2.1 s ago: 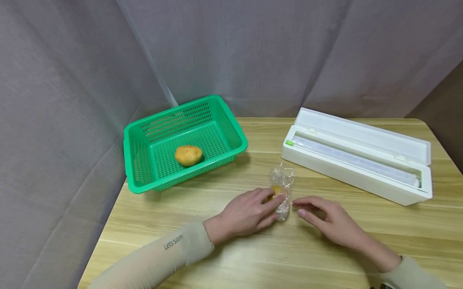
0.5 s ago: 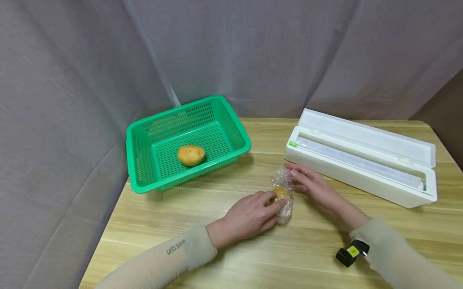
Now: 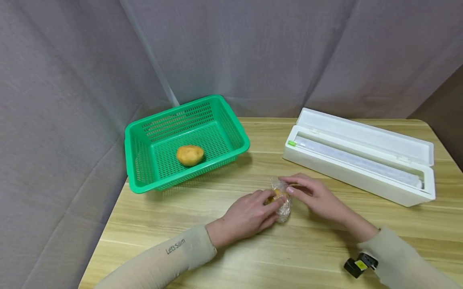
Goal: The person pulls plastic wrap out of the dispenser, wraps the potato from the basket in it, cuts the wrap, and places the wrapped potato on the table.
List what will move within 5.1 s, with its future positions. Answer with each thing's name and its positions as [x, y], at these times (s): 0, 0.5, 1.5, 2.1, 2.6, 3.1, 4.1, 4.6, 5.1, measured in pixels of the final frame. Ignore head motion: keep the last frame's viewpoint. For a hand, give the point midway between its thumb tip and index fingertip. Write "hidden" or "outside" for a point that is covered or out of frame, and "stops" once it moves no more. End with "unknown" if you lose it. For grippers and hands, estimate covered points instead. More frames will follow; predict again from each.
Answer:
potato in clear plastic wrap: [279, 203] [279, 205] [277, 206] [275, 202] [272, 199] [266, 199] [227, 188] stops
left hand: [289, 207] [284, 204] [286, 200] [280, 195] [276, 199] [269, 200] [228, 188] stops
right hand: [291, 183] [289, 196] [289, 205] [290, 201] [287, 197] [281, 199] [241, 191] stops

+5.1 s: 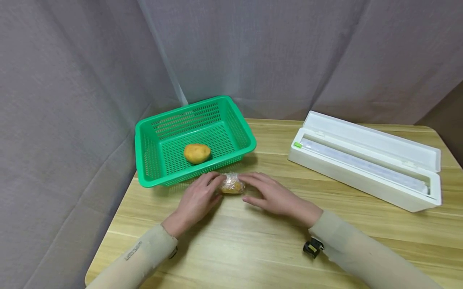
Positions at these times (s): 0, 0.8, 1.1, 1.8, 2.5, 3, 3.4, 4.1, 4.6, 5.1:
potato in clear plastic wrap: [232, 185] [240, 192] [242, 189] [244, 182] [236, 183] [238, 186] [238, 189] [239, 192] [240, 192] [238, 186]
left hand: [231, 186] [241, 187] [243, 180] [250, 179] [242, 177] [244, 180] [244, 181] [246, 187] [246, 191] [245, 184]
right hand: [248, 187] [264, 190] [276, 192] [294, 193] [318, 187] stops

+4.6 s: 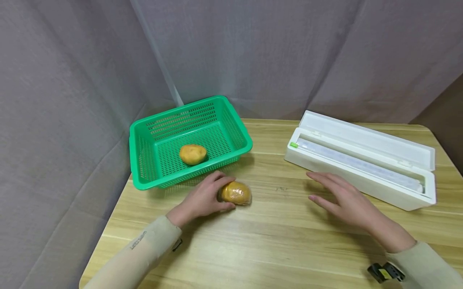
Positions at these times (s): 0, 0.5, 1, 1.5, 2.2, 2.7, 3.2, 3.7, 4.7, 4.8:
potato in clear plastic wrap: [237, 193] [235, 187] [235, 186] [236, 188] [234, 184] [234, 185] [232, 189] [231, 191] hidden hidden
left hand: [242, 192] [242, 185] [244, 183] [245, 184] [245, 182] [244, 182] [243, 187] [240, 191] [309, 153] [314, 152]
right hand: [315, 185] [315, 185] [315, 186] [315, 184] [315, 184] [315, 184] [315, 184] [315, 184] [363, 171] [371, 171]

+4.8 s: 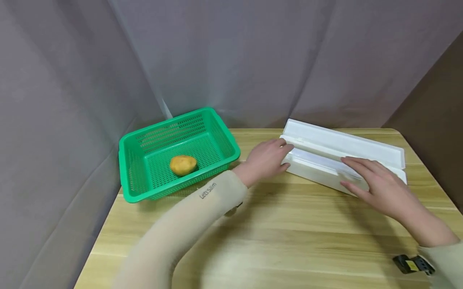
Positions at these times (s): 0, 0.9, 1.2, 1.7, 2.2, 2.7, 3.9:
left hand: [297, 156] [308, 159] [308, 162] [307, 163] [307, 164] [307, 160] [309, 140]
right hand: [348, 172] [377, 181] [375, 184] [375, 188] [376, 187] [380, 183] [394, 160]

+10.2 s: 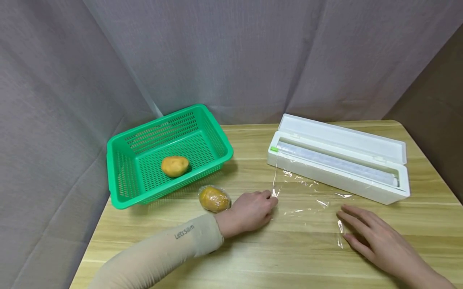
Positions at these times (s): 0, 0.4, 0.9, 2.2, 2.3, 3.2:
left hand: [277, 210] [273, 214] [272, 203] [279, 188] [279, 187] [220, 149]

